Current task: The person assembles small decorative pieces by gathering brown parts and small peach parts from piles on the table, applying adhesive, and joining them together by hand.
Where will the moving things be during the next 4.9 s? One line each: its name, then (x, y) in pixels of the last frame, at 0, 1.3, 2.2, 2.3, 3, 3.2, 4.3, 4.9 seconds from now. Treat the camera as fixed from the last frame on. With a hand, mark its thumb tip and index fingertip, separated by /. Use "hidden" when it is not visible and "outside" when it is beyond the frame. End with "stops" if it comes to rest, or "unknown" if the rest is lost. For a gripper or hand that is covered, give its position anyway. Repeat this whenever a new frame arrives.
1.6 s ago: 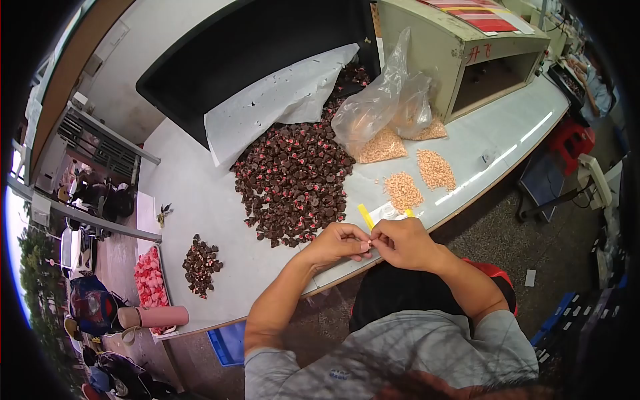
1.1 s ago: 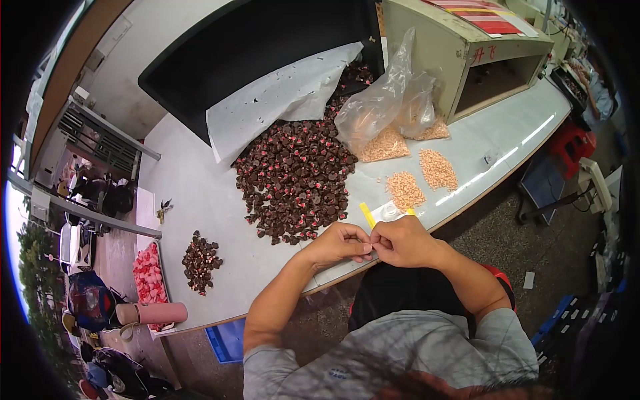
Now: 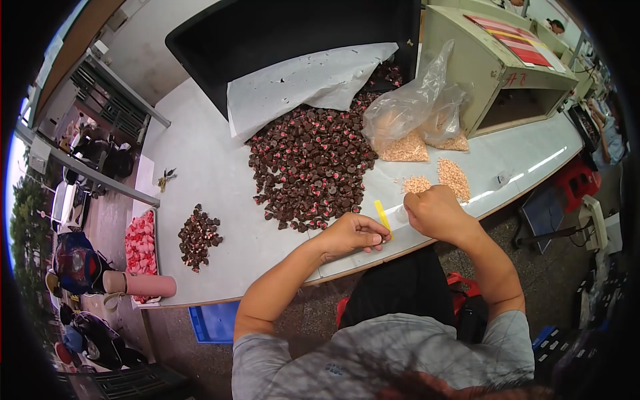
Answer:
small brown decorative piece: (385, 238) (381, 240) (238, 205) (236, 207) (222, 222) stops
small brown decorative piece: hidden hidden hidden hidden (267, 215) (261, 213) (378, 230) (382, 236)
left hand: (381, 239)/(388, 234) (378, 238)/(383, 235) (241, 211)/(235, 197) (231, 221)/(225, 207) (269, 222)/(265, 213) (261, 219)/(257, 212) (375, 228)/(378, 225) (379, 234)/(384, 230)
right hand: (413, 210)/(416, 207) (384, 235)/(393, 226) (437, 203)/(441, 207) (437, 202)/(442, 207) (436, 203)/(441, 207) (437, 202)/(442, 205) (437, 219)/(434, 214) (429, 217)/(431, 214)

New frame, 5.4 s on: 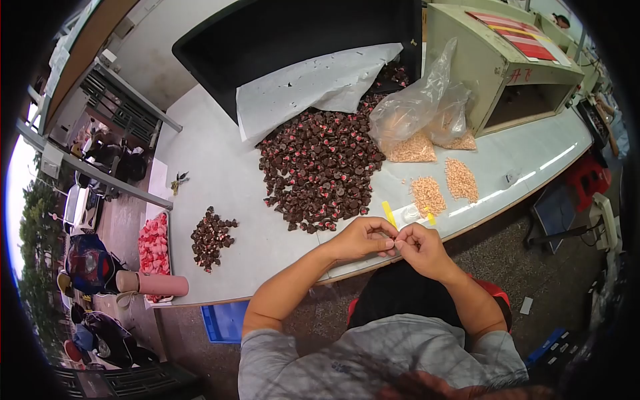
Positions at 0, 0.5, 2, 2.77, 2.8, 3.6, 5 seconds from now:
left hand: (392, 243)/(397, 239) (391, 237)/(391, 239) (390, 241)/(391, 242) (389, 237)/(394, 233) (389, 236)/(394, 232) (386, 226)/(392, 224) (389, 231)/(393, 223)
right hand: (398, 243)/(400, 242) (403, 241)/(405, 238) (399, 244)/(402, 242) (422, 213)/(426, 211) (422, 213)/(426, 211) (405, 232)/(406, 226) (479, 205)/(480, 201)

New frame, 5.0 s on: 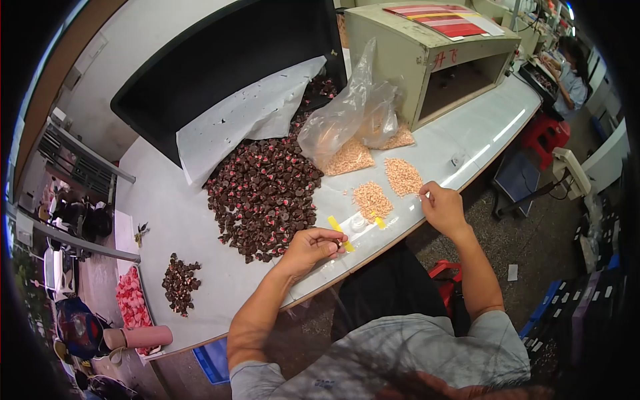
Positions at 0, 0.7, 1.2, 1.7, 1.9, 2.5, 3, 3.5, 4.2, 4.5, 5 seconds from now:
small brown decorative piece: (339, 245) (341, 250) (340, 253) (343, 256) (344, 257) (345, 255) (342, 251) (340, 249) stops
left hand: (337, 245)/(341, 236) (338, 251)/(343, 243) (338, 250)/(343, 248) (342, 255)/(344, 253) (342, 257)/(343, 258) (341, 256)/(345, 256) (340, 250)/(347, 246) (338, 248)/(345, 242) stops
right hand: (425, 197)/(426, 193) (386, 220)/(388, 213) (344, 248)/(344, 244) (351, 253)/(351, 248) (349, 257)/(351, 252) (351, 254)/(353, 249) (364, 220)/(369, 216) (362, 219)/(364, 216) (346, 244)/(347, 241) (343, 241)/(347, 232) (343, 236)/(350, 228)

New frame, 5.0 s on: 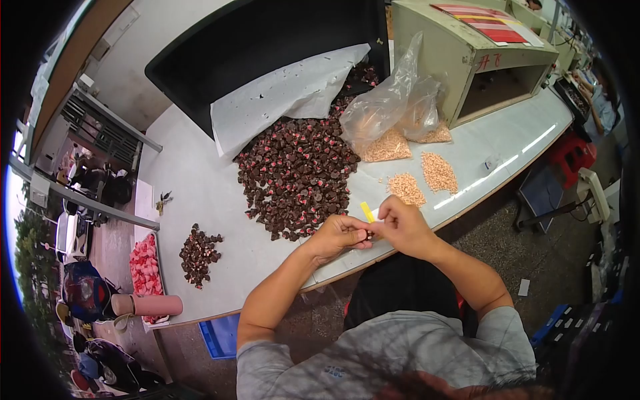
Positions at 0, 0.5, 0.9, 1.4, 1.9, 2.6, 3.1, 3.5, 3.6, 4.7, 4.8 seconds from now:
small brown decorative piece: (370, 234) (331, 211) (221, 224) (221, 233) (221, 241) stops
left hand: (366, 233)/(372, 230) (327, 212)/(331, 204) (225, 226)/(215, 216) (218, 237)/(212, 228) (268, 201)/(259, 186) (304, 223)/(286, 192) (347, 238)/(338, 203) (347, 228)/(347, 209) (350, 222)/(351, 212) (361, 237)/(356, 231) (361, 237)/(359, 226)
right hand: (376, 223)/(384, 216) (431, 192)/(435, 192) (428, 195)/(432, 196) (428, 195)/(432, 196) (428, 194)/(432, 196) (428, 196)/(432, 197) (429, 195)/(433, 197) (428, 195)/(433, 197) (428, 195)/(433, 197) (423, 213)/(425, 208) (421, 213)/(423, 209)

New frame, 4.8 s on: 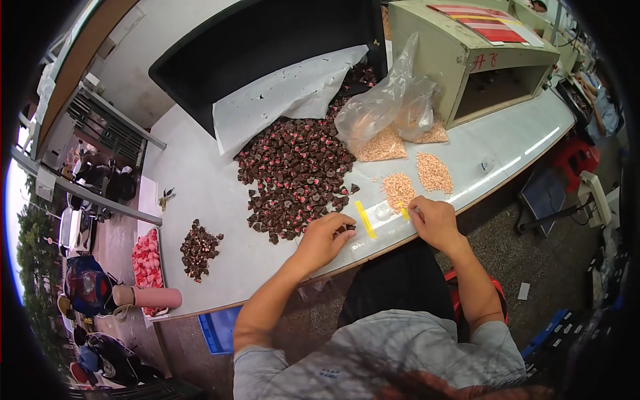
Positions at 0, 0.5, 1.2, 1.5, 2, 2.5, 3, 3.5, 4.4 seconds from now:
small brown decorative piece: (349, 228) (359, 240) (364, 238) (365, 238) (364, 240) (365, 237) (362, 233) stops
left hand: (352, 234)/(351, 224) (356, 239)/(361, 235) (362, 237)/(365, 238) (363, 237)/(364, 239) (363, 241)/(365, 242) (362, 238)/(366, 234) (358, 232)/(364, 226) stops
right hand: (413, 212)/(415, 209) (404, 222)/(407, 221) (370, 237)/(368, 232) (372, 238)/(372, 232) (371, 241)/(372, 236) (392, 210)/(395, 206) (392, 209)/(395, 206) (372, 231)/(373, 226) (384, 218)/(385, 215)

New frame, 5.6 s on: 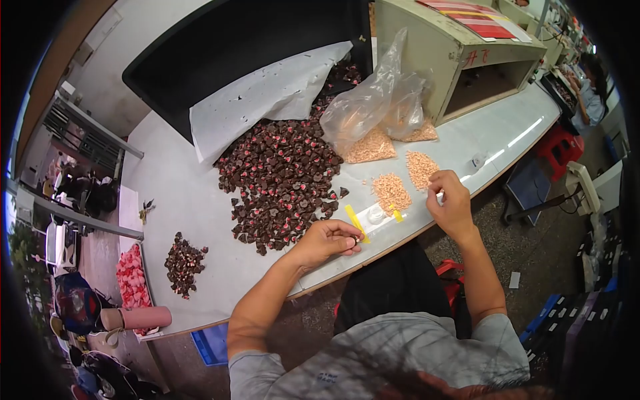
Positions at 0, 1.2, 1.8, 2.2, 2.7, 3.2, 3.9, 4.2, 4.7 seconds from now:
small brown decorative piece: (357, 241) (360, 249) (360, 246) (359, 244) (358, 241) (357, 240) (356, 245) (354, 239) (205, 230)
left hand: (354, 241)/(358, 235) (355, 248)/(357, 249) (356, 248)/(359, 247) (355, 245)/(362, 239) (353, 240)/(359, 235) (352, 239)/(358, 233) (352, 243)/(358, 239) (351, 239)/(358, 235) (208, 231)/(201, 223)
right hand: (431, 191)/(435, 187) (365, 247)/(367, 242) (370, 244)/(371, 239) (387, 212)/(391, 209) (383, 214)/(386, 211) (366, 237)/(368, 233) (356, 239)/(364, 228) (407, 191)/(414, 189) (412, 190)/(415, 192)

